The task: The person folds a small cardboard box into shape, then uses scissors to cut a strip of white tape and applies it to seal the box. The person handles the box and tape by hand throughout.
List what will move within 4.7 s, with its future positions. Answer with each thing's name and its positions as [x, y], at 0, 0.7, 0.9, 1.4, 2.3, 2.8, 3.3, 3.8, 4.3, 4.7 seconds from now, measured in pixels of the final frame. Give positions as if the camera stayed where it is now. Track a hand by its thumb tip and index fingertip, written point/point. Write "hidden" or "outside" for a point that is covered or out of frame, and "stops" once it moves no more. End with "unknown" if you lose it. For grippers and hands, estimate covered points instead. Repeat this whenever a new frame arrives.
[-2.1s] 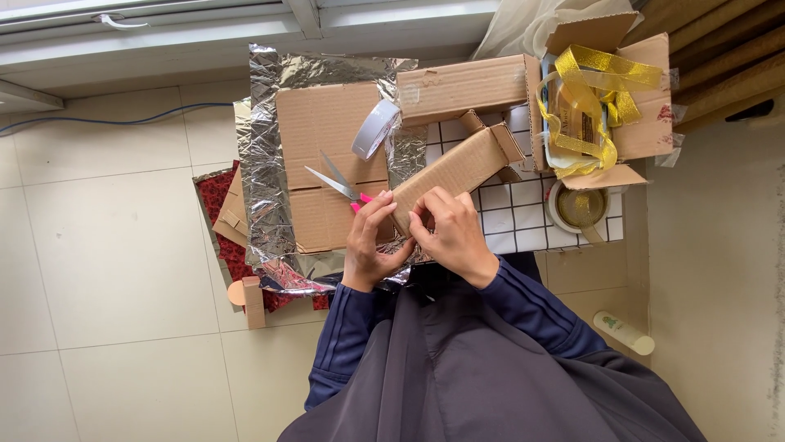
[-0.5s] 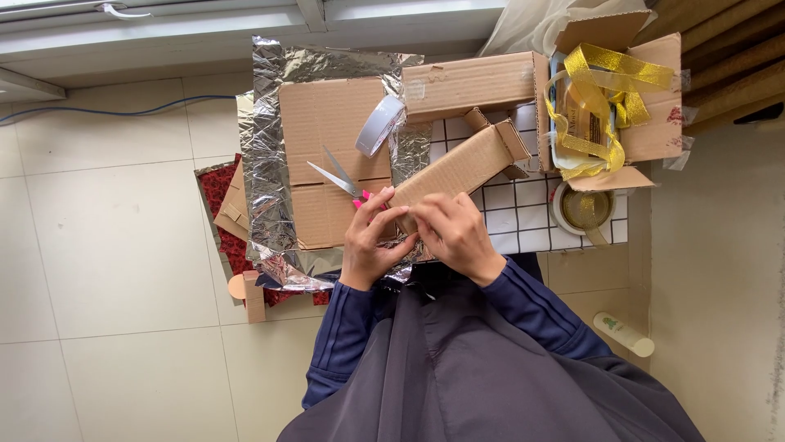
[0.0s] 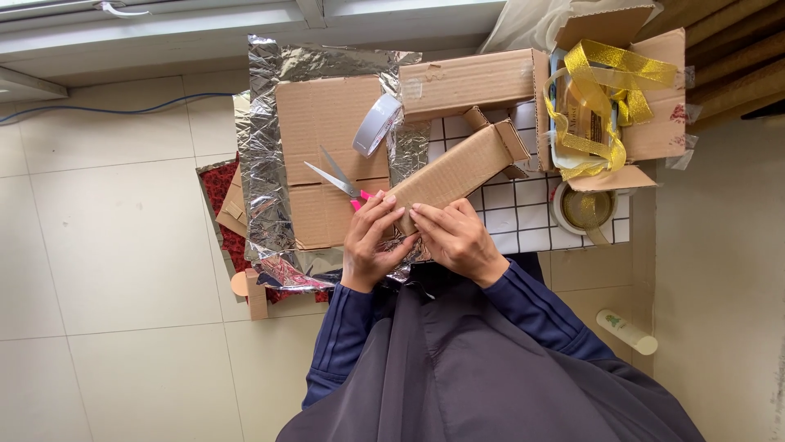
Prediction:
small folded cardboard box with end flaps: [455, 172] [462, 182] [471, 194] [511, 191] [511, 169] [514, 171] [518, 166] stops
roll of white tape: [377, 125] [377, 125] [377, 125] [377, 125] [377, 125] [377, 125] [377, 125] [377, 125] [378, 135] [389, 185]
left hand: [417, 229]/[403, 209] [428, 241]/[397, 203] [449, 248]/[399, 201] [542, 222]/[561, 142] [511, 209]/[518, 124] [520, 217]/[507, 131] [517, 245]/[513, 179] [386, 171]/[377, 139] [382, 157]/[360, 130] [370, 190]/[352, 170]
right hand: [418, 220]/[408, 215] [415, 245]/[414, 214] [439, 255]/[441, 219] [548, 230]/[529, 209] [535, 213]/[540, 168] [546, 217]/[537, 168] [569, 247]/[549, 201] [413, 209]/[413, 163] [404, 212]/[401, 167] [398, 226]/[383, 209]

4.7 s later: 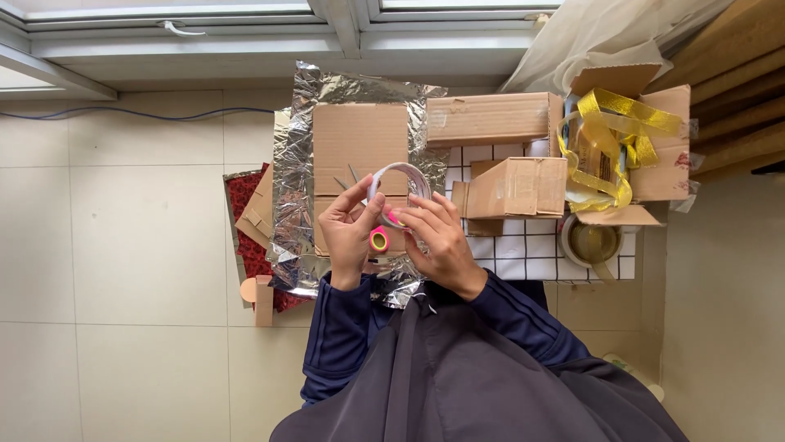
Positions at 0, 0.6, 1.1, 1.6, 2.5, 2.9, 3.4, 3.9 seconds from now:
roll of white tape: [399, 195] [424, 237] [433, 281] [436, 290] [439, 290] [445, 294] [448, 299] [455, 304]
left hand: [381, 198]/[366, 179] [420, 251]/[413, 224] [420, 281]/[418, 272] [425, 291]/[426, 290] [428, 304]/[419, 282] [437, 301]/[435, 297] [455, 312]/[449, 288] [442, 310]/[439, 296]
right hand: [403, 231]/[390, 214] [432, 260]/[428, 232] [455, 284]/[450, 278] [455, 293]/[453, 295] [468, 299]/[470, 301] [462, 303]/[462, 305] [466, 299]/[468, 303] [474, 313]/[479, 316]

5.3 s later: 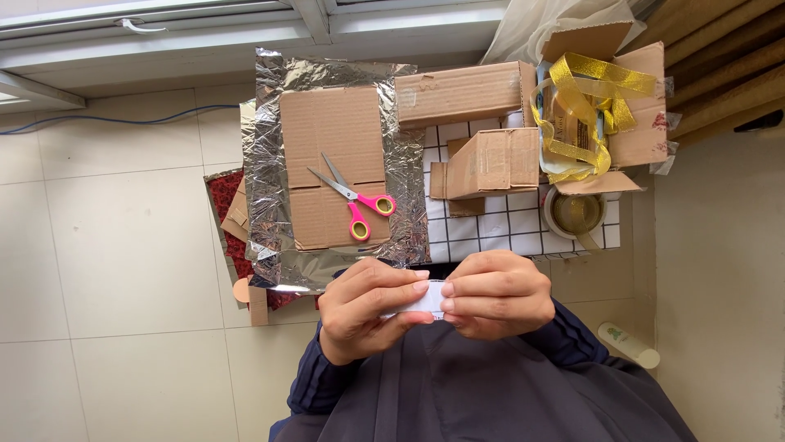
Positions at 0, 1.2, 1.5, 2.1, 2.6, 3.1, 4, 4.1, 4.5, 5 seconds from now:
left hand: [428, 307]/[427, 288] [430, 314]/[429, 297] [429, 316]/[429, 297] [439, 322]/[423, 299] [436, 322]/[419, 296] [435, 323]/[419, 299] [424, 316]/[422, 296] stops
right hand: [448, 307]/[447, 313] [439, 312]/[445, 318] [439, 310]/[442, 309] [436, 318]/[445, 307] [432, 317]/[448, 300] [431, 318]/[438, 304] [428, 313]/[431, 314] [427, 315]/[429, 316] [429, 311]/[424, 308] [427, 312]/[428, 316]

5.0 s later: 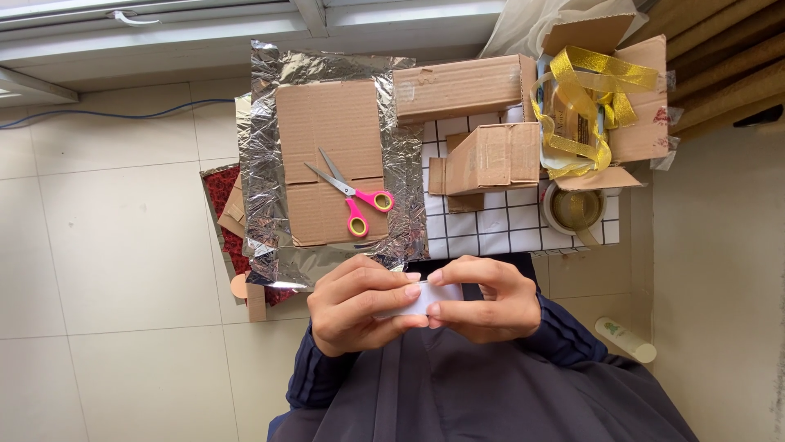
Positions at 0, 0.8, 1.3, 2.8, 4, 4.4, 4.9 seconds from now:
roll of white tape: [423, 300] [424, 304] [428, 296] [455, 312] [443, 253] [419, 219] [431, 232]
left hand: [422, 312]/[418, 292] [424, 319]/[420, 297] [423, 310]/[424, 288] [429, 282]/[440, 295] [413, 242]/[409, 235] [392, 212]/[393, 220] [403, 229]/[399, 228]
right hand: [426, 312]/[427, 316] [428, 319]/[432, 320] [433, 312]/[436, 290] [460, 298]/[446, 283] [452, 304]/[440, 262] [432, 240]/[427, 239] [443, 247]/[438, 254]

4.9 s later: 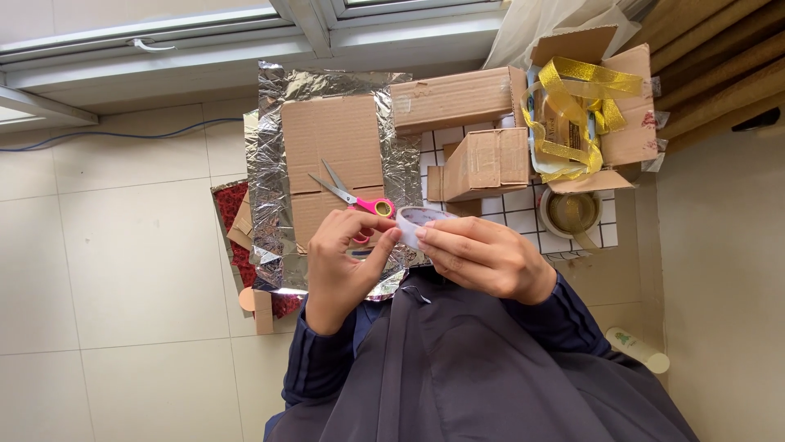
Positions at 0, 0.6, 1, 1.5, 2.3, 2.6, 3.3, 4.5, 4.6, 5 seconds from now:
roll of white tape: [423, 228] [432, 235] [434, 235] [437, 233] [444, 233] [447, 229] [445, 229] [445, 238] stops
left hand: [397, 228]/[393, 227] [402, 232]/[397, 239] [408, 236]/[401, 240] [402, 234]/[400, 243] [410, 235]/[412, 226] [414, 224]/[415, 224] [408, 229]/[412, 230] [418, 245]/[424, 241] [415, 241]/[421, 241] [415, 236]/[419, 246]
right hand: [433, 242]/[428, 249] [434, 252]/[427, 256] [435, 254]/[428, 257] [448, 253]/[423, 251] [446, 246]/[426, 251] [449, 245]/[427, 247] [458, 237]/[433, 241] stops

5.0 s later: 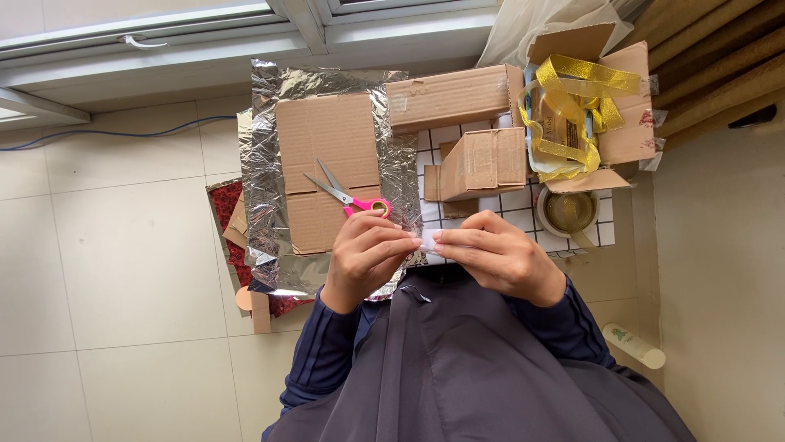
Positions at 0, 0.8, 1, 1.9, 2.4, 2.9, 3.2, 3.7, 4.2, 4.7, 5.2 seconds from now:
roll of white tape: [443, 241] [449, 262] [451, 265] [462, 270] [468, 266] [467, 257] [474, 260] [488, 256] [492, 268] [509, 254] [520, 252]
left hand: [412, 236]/[416, 245] [405, 270]/[424, 272] [407, 271]/[425, 271] [410, 269]/[422, 284] [408, 261]/[426, 271] [411, 253]/[421, 262] [424, 285]/[421, 264] [418, 256]/[431, 264] [409, 264]/[425, 274] [442, 248]/[442, 247] [427, 239]/[431, 229]
right hand: [451, 240]/[434, 251] [465, 255]/[451, 273] [472, 257]/[455, 275] [475, 270]/[468, 279] [478, 268]/[473, 277] [477, 261]/[469, 265] [481, 262]/[481, 260] [490, 258]/[489, 264] [498, 269]/[492, 276] [524, 246]/[500, 256] [529, 246]/[513, 252]

